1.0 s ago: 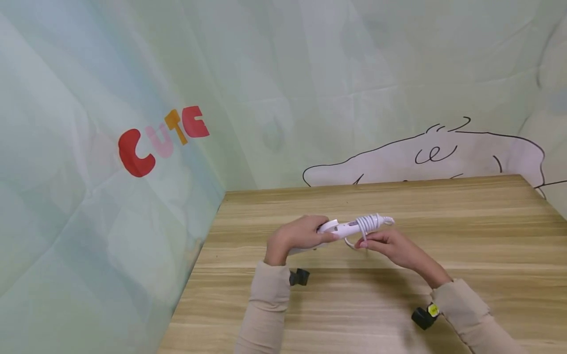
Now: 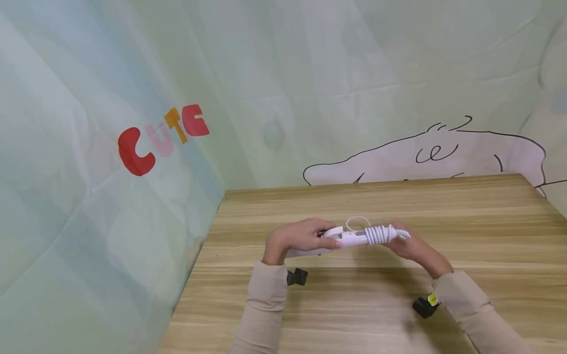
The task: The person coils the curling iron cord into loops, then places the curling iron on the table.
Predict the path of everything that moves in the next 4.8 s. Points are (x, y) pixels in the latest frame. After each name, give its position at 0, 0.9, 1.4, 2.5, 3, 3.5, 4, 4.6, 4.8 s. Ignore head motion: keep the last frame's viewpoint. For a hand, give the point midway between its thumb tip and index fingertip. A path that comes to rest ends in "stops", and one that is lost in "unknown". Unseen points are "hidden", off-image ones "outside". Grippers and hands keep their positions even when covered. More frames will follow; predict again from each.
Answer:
white curling iron with cord: (341, 239) (346, 253) (348, 254) (339, 233) (339, 225) (343, 229) (349, 241) (354, 254) (354, 257)
left hand: (325, 243) (331, 255) (334, 257) (328, 234) (327, 227) (331, 231) (334, 244) (338, 256) (340, 259)
right hand: (359, 238) (355, 227) (360, 220) (357, 234) (356, 241) (357, 238) (366, 236) stops

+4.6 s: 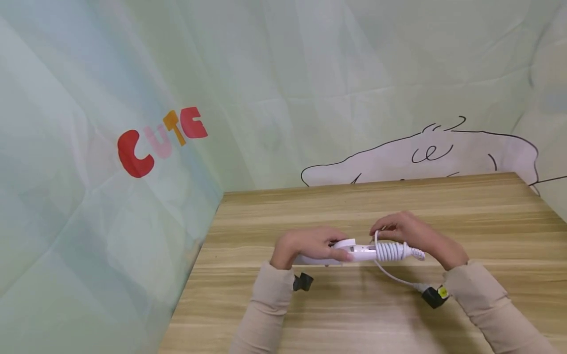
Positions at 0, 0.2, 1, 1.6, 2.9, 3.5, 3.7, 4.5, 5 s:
white curling iron with cord: (352, 253) (352, 256) (348, 247) (347, 244) (347, 247) (343, 247) (342, 248) (339, 245) (337, 242)
left hand: (336, 255) (338, 258) (338, 249) (337, 245) (335, 250) (333, 250) (331, 251) (328, 247) (327, 244)
right hand: (361, 235) (362, 234) (364, 229) (366, 224) (360, 222) (359, 226) (358, 230) (361, 232) (354, 235)

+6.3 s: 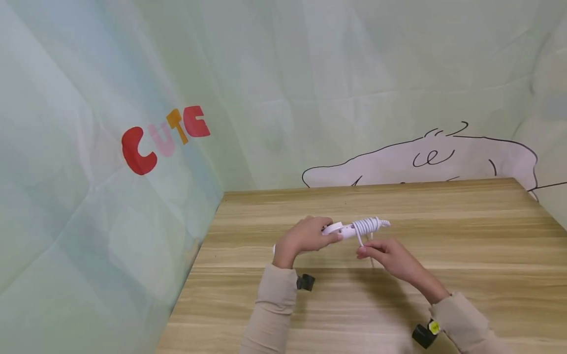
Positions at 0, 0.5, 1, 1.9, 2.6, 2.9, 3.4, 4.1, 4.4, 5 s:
white curling iron with cord: (337, 233) (342, 235) (344, 245) (347, 253) (343, 239) (344, 237) (342, 222) (353, 242) (358, 258) (351, 243)
left hand: (327, 235) (332, 236) (330, 247) (335, 254) (332, 241) (332, 239) (331, 226) (340, 245) (344, 257) (339, 244)
right hand: (347, 248) (352, 245) (358, 235) (360, 227) (357, 233) (356, 233) (353, 248) unknown

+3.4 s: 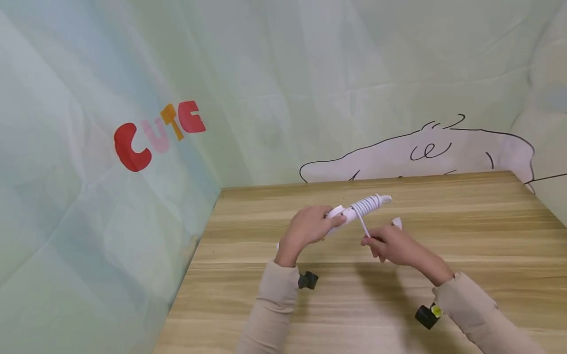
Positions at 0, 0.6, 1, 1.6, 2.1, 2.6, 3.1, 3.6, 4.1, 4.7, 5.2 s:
white curling iron with cord: (340, 217) (351, 238) (356, 253) (348, 238) (345, 226) (352, 240) (355, 254) (351, 235) (344, 223) (353, 244) (361, 267)
left hand: (328, 221) (338, 241) (342, 253) (337, 240) (333, 227) (338, 242) (340, 254) (340, 236) (335, 224) (341, 243) (354, 266)

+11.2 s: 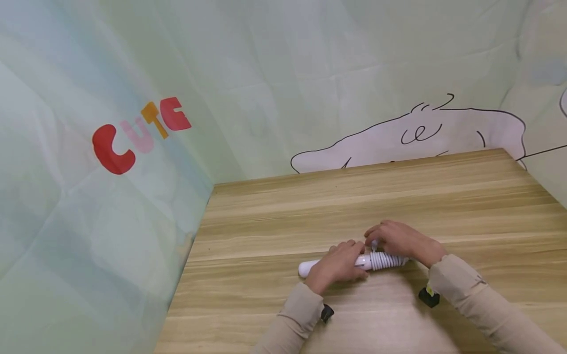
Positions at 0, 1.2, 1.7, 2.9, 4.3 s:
right hand: (363, 243) (362, 244) (361, 243) (363, 245) (363, 259)

